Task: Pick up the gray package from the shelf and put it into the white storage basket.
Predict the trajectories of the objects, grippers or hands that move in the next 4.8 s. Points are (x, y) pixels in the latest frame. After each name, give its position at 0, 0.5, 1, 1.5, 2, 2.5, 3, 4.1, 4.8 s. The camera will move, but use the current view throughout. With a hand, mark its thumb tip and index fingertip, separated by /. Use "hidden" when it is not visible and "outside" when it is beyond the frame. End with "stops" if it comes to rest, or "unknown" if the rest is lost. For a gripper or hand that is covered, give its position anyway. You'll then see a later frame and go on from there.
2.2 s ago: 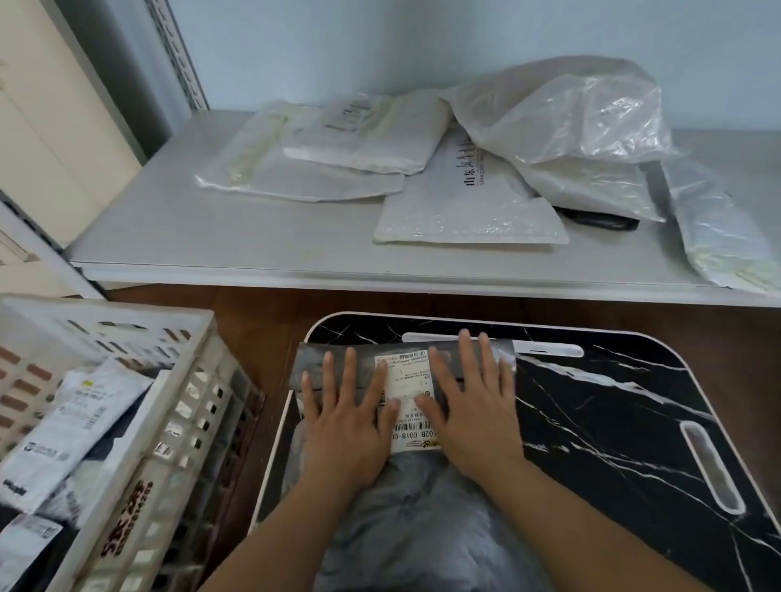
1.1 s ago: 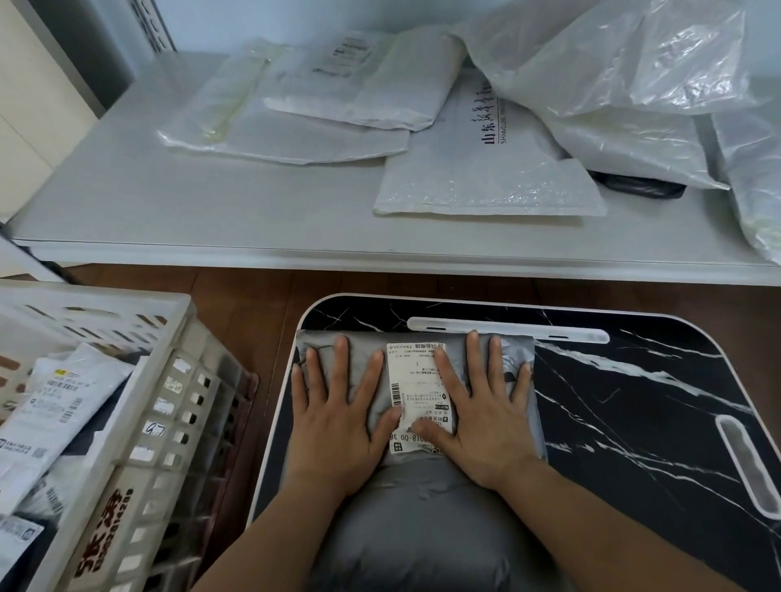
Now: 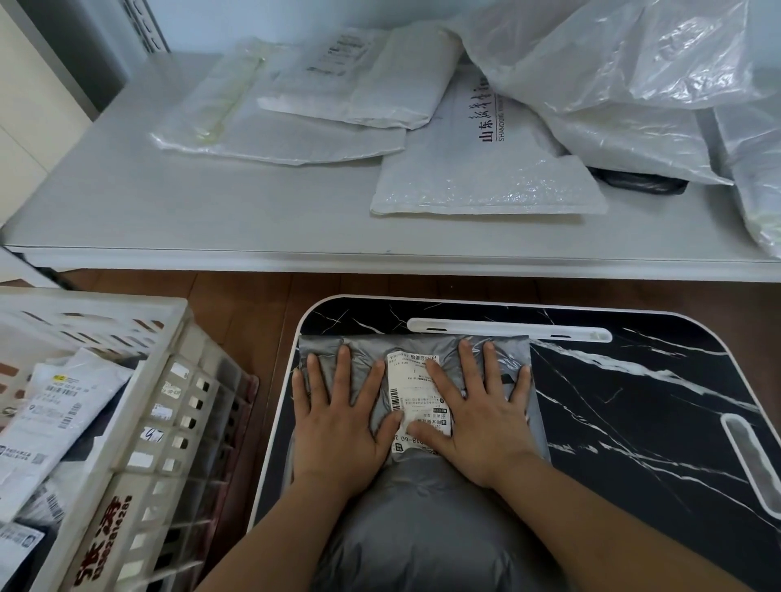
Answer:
gray plastic mailer package: (419, 470) (429, 485) (419, 483) (420, 477) (421, 489) (419, 469) stops
left hand: (398, 406)/(374, 367) (407, 434)/(390, 365) (420, 525)/(402, 478) (419, 530)/(404, 466) (411, 446)/(402, 383) (412, 438)/(400, 388) (411, 438)/(399, 389) (412, 438)/(396, 390) (392, 403)/(374, 352)
right hand: (412, 422)/(432, 352) (427, 440)/(433, 370) (433, 526)/(443, 468) (429, 526)/(435, 461) (433, 454)/(439, 387) (421, 440)/(425, 386) (419, 441)/(423, 388) (428, 421)/(441, 381) (405, 443)/(430, 385)

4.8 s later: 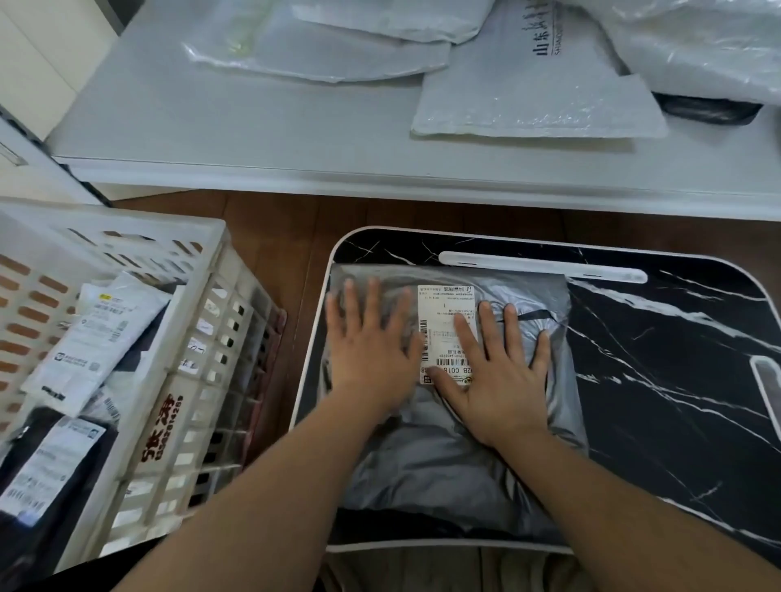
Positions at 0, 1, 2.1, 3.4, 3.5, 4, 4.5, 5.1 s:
gray plastic mailer package: (447, 391) (443, 394) (476, 396) (458, 435) (459, 432) (466, 437) (461, 396) (458, 386)
left hand: (424, 325)/(408, 277) (433, 429)/(422, 381) (490, 488)/(515, 386) (440, 384)/(437, 338) (438, 387)/(433, 343) (442, 384)/(437, 331) (437, 392)/(431, 325) (433, 435)/(426, 386)
right hand: (435, 362)/(459, 315) (440, 451)/(446, 399) (566, 377)/(565, 358) (445, 399)/(456, 355) (444, 400)/(454, 355) (460, 416)/(482, 347) (557, 345)/(547, 319) (442, 454)/(448, 401)

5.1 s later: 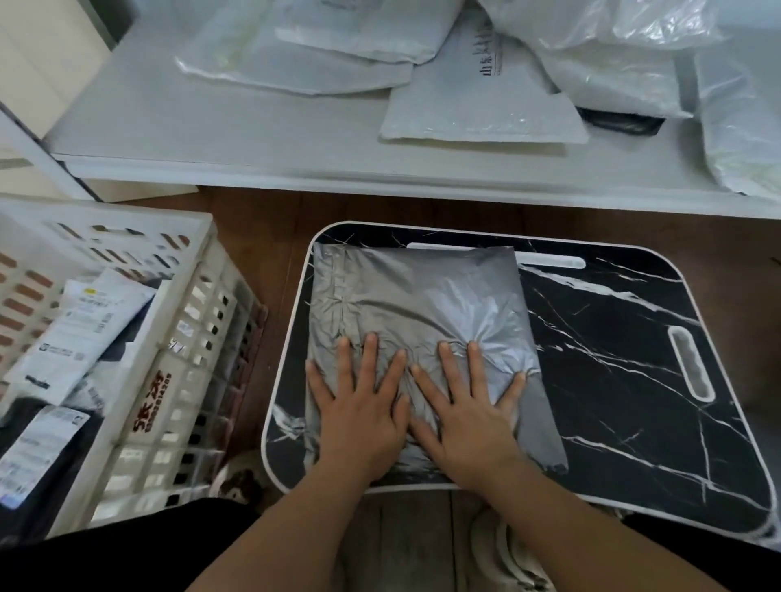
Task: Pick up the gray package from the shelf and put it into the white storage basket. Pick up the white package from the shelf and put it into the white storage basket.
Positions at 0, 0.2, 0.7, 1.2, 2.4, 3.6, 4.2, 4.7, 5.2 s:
gray plastic mailer package: (425, 356) (429, 355) (427, 351) (407, 230) (141, 335) (149, 366) (112, 321) stops
white bubble mailer with red lettering: (483, 83) (483, 83) (483, 83) (483, 83) (483, 83) (483, 83) (483, 83) (483, 83) (461, 86)
left hand: (403, 399)/(397, 359) (404, 394)/(400, 350) (337, 385)/(325, 380) (228, 267)/(230, 265) outside (169, 347)/(160, 317) (260, 197)/(236, 163) (434, 167)/(415, 147) (429, 149)/(396, 136)
right hand: (410, 415)/(416, 372) (406, 413)/(412, 359) (427, 483)/(446, 357) (447, 287)/(421, 267) (97, 300)/(117, 255) (114, 304)/(136, 276) (359, 224)/(371, 186) (536, 177)/(520, 161) (543, 145)/(525, 126)

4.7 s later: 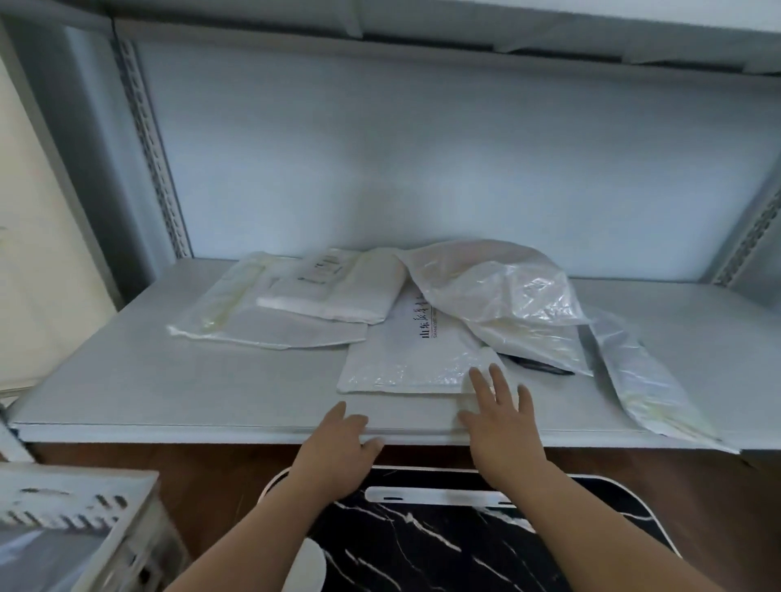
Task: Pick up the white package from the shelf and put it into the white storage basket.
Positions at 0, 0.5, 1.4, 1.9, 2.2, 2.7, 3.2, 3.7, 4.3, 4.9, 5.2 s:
white bubble mailer with red lettering: (419, 344) (408, 332) (399, 478) outside outside outside outside outside outside outside outside
left hand: (381, 431)/(366, 405) (374, 417)/(348, 397) (255, 580)/(228, 576) outside outside/(341, 576) outside outside outside outside/(337, 556) outside/(338, 538) outside/(344, 549)
right hand: (477, 432)/(461, 412) (476, 405)/(456, 392) (596, 557)/(612, 532) outside outside outside outside outside outside/(346, 541) outside/(408, 549) outside

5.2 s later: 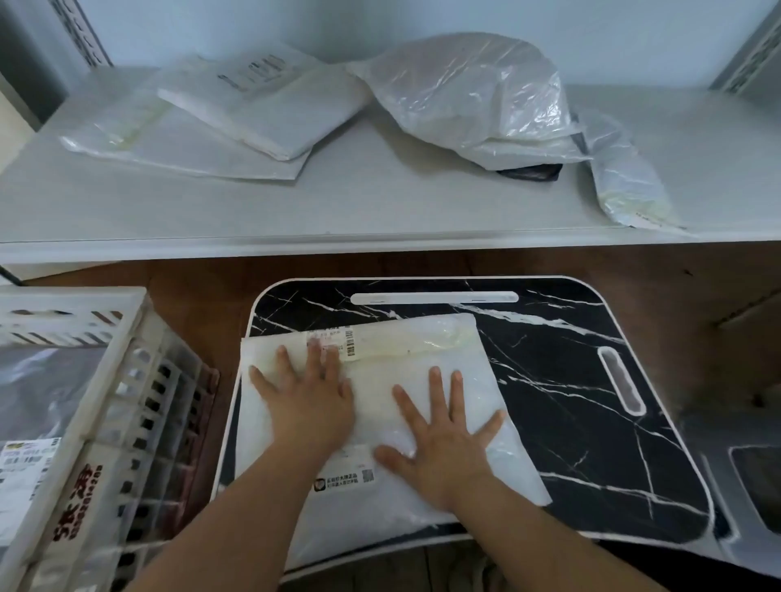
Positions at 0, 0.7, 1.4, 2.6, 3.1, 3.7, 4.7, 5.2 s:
white bubble mailer with red lettering: (378, 430) (379, 418) (388, 393) (238, 256) (212, 284) (56, 351) (115, 482) (102, 495)
left hand: (349, 372)/(334, 335) (392, 452)/(360, 381) (384, 437)/(374, 386) (74, 374)/(83, 335) outside outside (6, 461)/outside (107, 457)/(60, 428)
right hand: (376, 451)/(398, 385) (381, 485)/(399, 393) (382, 452)/(396, 389) (348, 228)/(387, 228) (242, 286)/(259, 283) outside/(12, 341) (14, 441)/(86, 401) (17, 441)/(79, 402)

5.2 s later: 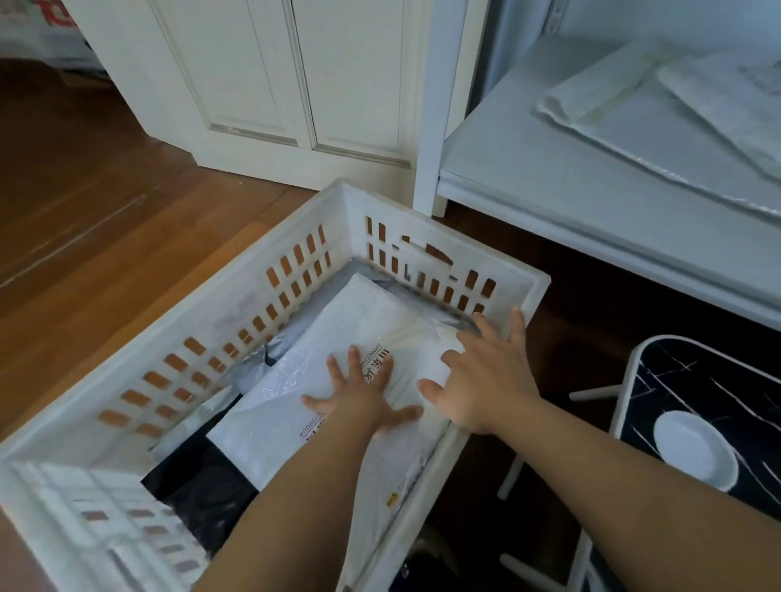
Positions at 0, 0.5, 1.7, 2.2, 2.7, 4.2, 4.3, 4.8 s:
white bubble mailer with red lettering: (348, 409) (336, 353) stops
white soft package with shipping label: (735, 104) (735, 104) (735, 104) outside outside outside outside outside
left hand: (422, 410)/(387, 353) (473, 316)/(443, 280) outside outside outside outside outside outside/(779, 445)
right hand: (415, 371)/(443, 353) (515, 424)/(512, 350) outside outside outside outside outside outside

